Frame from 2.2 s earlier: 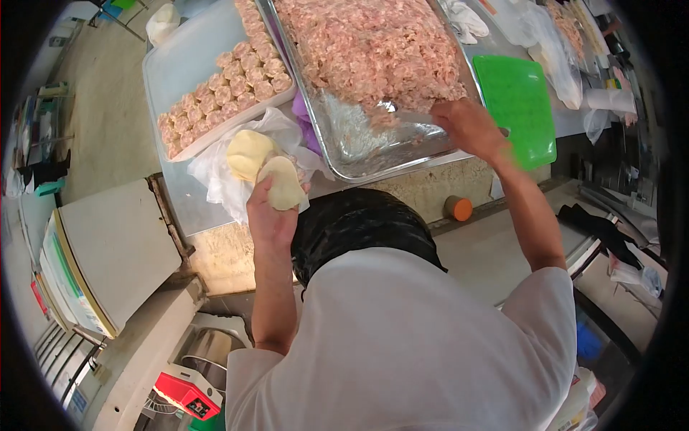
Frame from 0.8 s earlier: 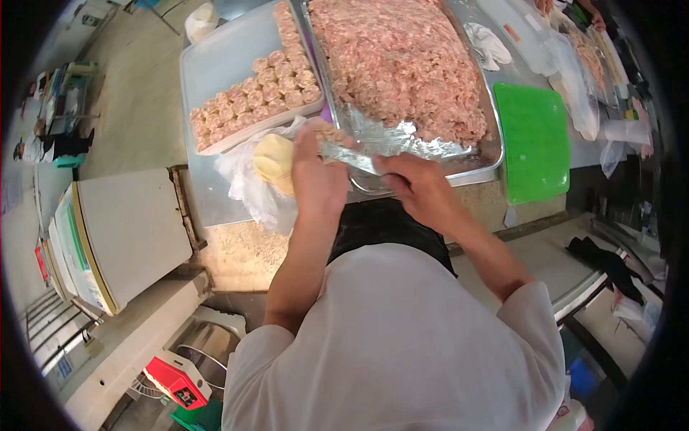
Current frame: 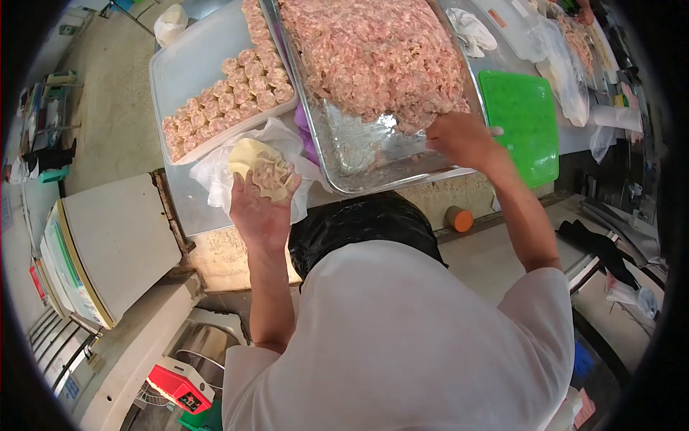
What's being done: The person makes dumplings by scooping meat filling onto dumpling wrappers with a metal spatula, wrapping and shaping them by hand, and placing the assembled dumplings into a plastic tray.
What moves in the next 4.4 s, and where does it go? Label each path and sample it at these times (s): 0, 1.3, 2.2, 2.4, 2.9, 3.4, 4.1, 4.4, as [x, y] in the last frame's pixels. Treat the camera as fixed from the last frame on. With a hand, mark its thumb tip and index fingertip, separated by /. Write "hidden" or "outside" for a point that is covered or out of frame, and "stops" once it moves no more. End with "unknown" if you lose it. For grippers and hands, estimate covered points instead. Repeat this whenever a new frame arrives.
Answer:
metal spatula: [418, 138] [337, 170] [366, 187] [356, 196] [361, 182] [351, 190] [350, 178] [346, 176]
dumpling with yellow wrapper: [271, 176] [286, 162] [320, 210] [320, 206] [315, 202] [307, 207] [299, 196] [298, 194]
left hand: [235, 174]/[261, 154] [250, 151]/[272, 139] [354, 228]/[344, 207] [357, 222]/[345, 206] [353, 217]/[336, 196] [342, 210]/[330, 205] [336, 197]/[325, 196] [334, 198]/[321, 194]
right hand: [433, 145]/[436, 142] [380, 186]/[364, 165] [396, 174]/[405, 168] [383, 185]/[398, 182] [389, 173]/[404, 175] [380, 179]/[395, 177] [380, 164]/[397, 165] [375, 161]/[393, 162]

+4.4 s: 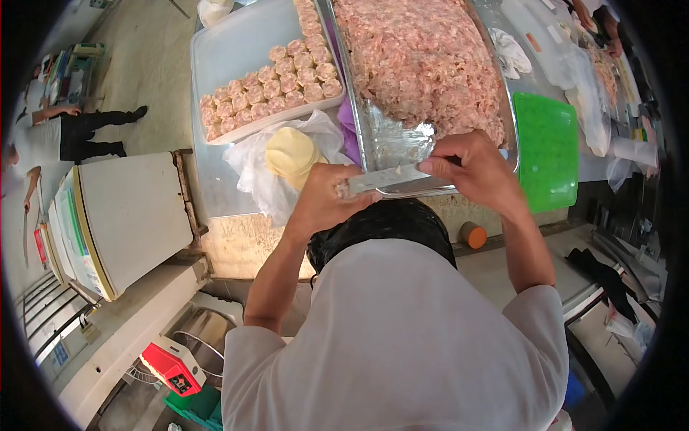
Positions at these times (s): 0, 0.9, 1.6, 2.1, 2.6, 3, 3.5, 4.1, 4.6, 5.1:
metal spatula: [392, 176] [384, 131] [371, 161] [399, 153] [389, 157] [400, 161] [298, 137] [382, 125] [473, 144] [457, 153]
dumpling with yellow wrapper: [344, 187] [275, 111] [255, 56] [268, 59] stops
dumpling with yellow wrapper: hidden hidden hidden hidden hidden [284, 150] [291, 153] [231, 169] [327, 167] [319, 174]
left hand: [376, 196]/[363, 191] [282, 130]/[293, 96] [252, 60]/[260, 50] [246, 54]/[252, 42] [300, 152]/[293, 144] [288, 155]/[289, 148] [275, 154]/[273, 150] [208, 158]/[221, 141] [310, 151]/[322, 138] [302, 162]/[312, 145]
right hand: [423, 165]/[436, 168] [410, 130]/[423, 148] [395, 160]/[404, 178] [414, 179]/[414, 166] [414, 182]/[408, 178] [426, 173]/[418, 159] [312, 162]/[319, 163] [411, 153]/[397, 128] [498, 165]/[484, 150] [486, 172]/[476, 167]

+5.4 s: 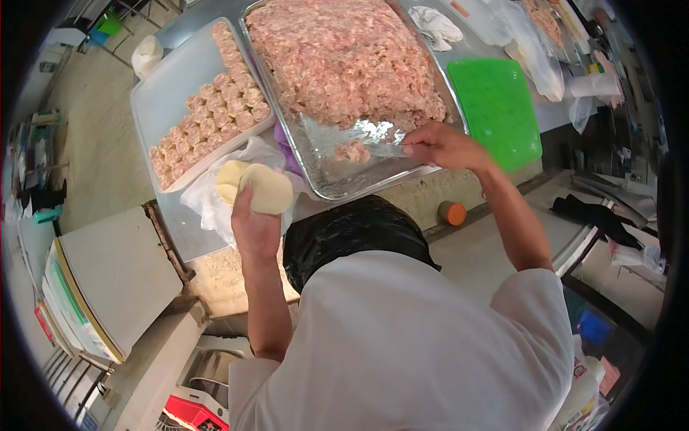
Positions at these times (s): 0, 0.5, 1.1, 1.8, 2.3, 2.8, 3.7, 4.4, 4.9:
metal spatula: [385, 151] [410, 159] [414, 138] [377, 163] [356, 174] [318, 175] [366, 183] [399, 131] [393, 127]
dumpling with yellow wrapper: [267, 190] [267, 164] [276, 177] [275, 188] [265, 188] [275, 170] [322, 202] [331, 164] [325, 161]
left hand: [245, 184]/[256, 166] [247, 158]/[258, 143] [254, 168]/[266, 155] [259, 182]/[265, 166] [235, 184]/[253, 164] [242, 166]/[261, 158] [350, 215]/[335, 192] [349, 178]/[338, 171] [345, 172]/[333, 166]
right hand: [404, 150]/[409, 157] [441, 157]/[426, 150] [445, 141]/[438, 141] [398, 155]/[398, 157] [375, 171]/[372, 174] [357, 189]/[340, 169] [391, 174]/[401, 170] [428, 137]/[435, 137] [425, 135]/[431, 138]

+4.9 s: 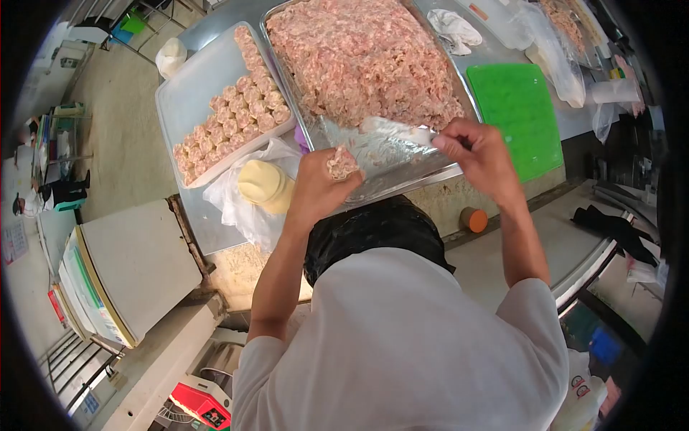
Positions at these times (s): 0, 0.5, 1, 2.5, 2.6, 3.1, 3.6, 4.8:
metal spatula: [407, 133] [375, 170] [372, 175] [353, 175] [353, 177] [321, 176] [295, 158] [363, 161]
dumpling with yellow wrapper: [341, 164] [338, 176] [336, 184] [309, 194] [307, 194] [278, 190] [220, 163] [202, 113]
left hand: [360, 175]/[349, 169] [373, 184]/[357, 175] [373, 196]/[359, 178] [346, 198]/[336, 186] [341, 197]/[332, 191] [319, 197]/[308, 179] [246, 177]/[245, 157] [201, 124]/[201, 112]
right hand: [439, 141]/[445, 144] [399, 170]/[410, 179] [405, 168]/[419, 173] [381, 162]/[402, 164] [383, 159]/[400, 161] [354, 160]/[373, 163] [321, 145]/[345, 155] [385, 176]/[384, 160]

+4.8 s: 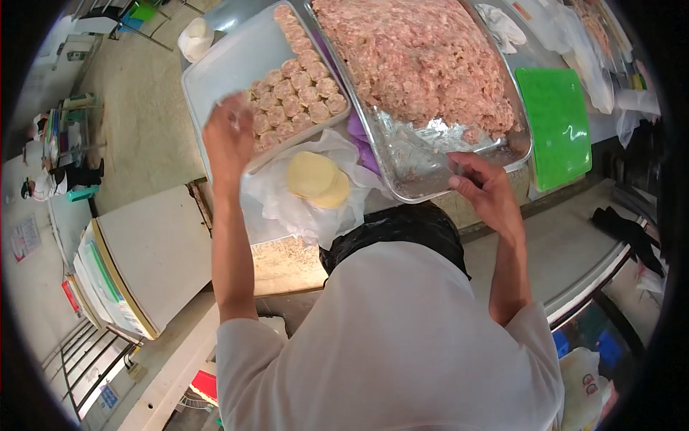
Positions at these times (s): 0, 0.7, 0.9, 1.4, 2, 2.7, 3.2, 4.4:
metal spatula: [428, 162] [463, 125] [441, 136] [439, 137] [432, 153] [408, 169] [433, 179] [439, 166]
dumpling with yellow wrapper: hidden [253, 181] [268, 175] [322, 185] [330, 187] [385, 161] [339, 187] [336, 177]
left hand: [245, 112]/[244, 99] [231, 179]/[240, 163] [251, 169]/[254, 155] [304, 180]/[311, 159] [313, 184]/[317, 162] [353, 155]/[375, 133] [307, 174]/[329, 162] [303, 172]/[324, 156]
right hand: [451, 179]/[449, 162] [486, 152]/[474, 133] [470, 157]/[453, 141] [470, 152]/[460, 145] [462, 162]/[456, 157] [442, 185]/[433, 164] [457, 175]/[456, 174] [468, 161]/[467, 162]

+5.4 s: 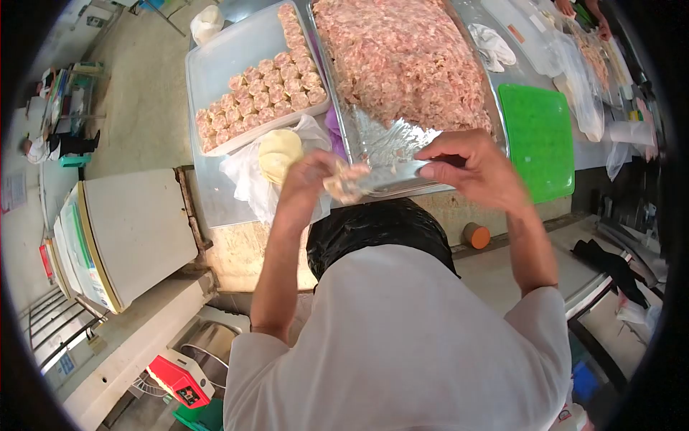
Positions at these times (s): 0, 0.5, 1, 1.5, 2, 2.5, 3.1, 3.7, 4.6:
metal spatula: [393, 172] [400, 184] [384, 192] [393, 173] [373, 178] [381, 142] [323, 154] [285, 138] [326, 155]
dumpling with yellow wrapper: [346, 182] [353, 202] [349, 199] [346, 187] [344, 185] [316, 163] [286, 169] [255, 151] [218, 88]
left hand: [336, 174]/[343, 164] [377, 213]/[365, 196] [382, 208]/[372, 188] [383, 202]/[372, 179] [374, 188]/[364, 181] [352, 175]/[337, 149] [309, 175]/[301, 169] [279, 164]/[274, 148] [213, 95]/[223, 78]
right hand: [425, 170]/[420, 161] [429, 178]/[439, 174] [417, 183]/[430, 186] [423, 166]/[434, 169] [403, 169]/[413, 169] [408, 137]/[424, 144] [351, 141]/[370, 139] [307, 123]/[335, 132] [345, 149]/[358, 168]

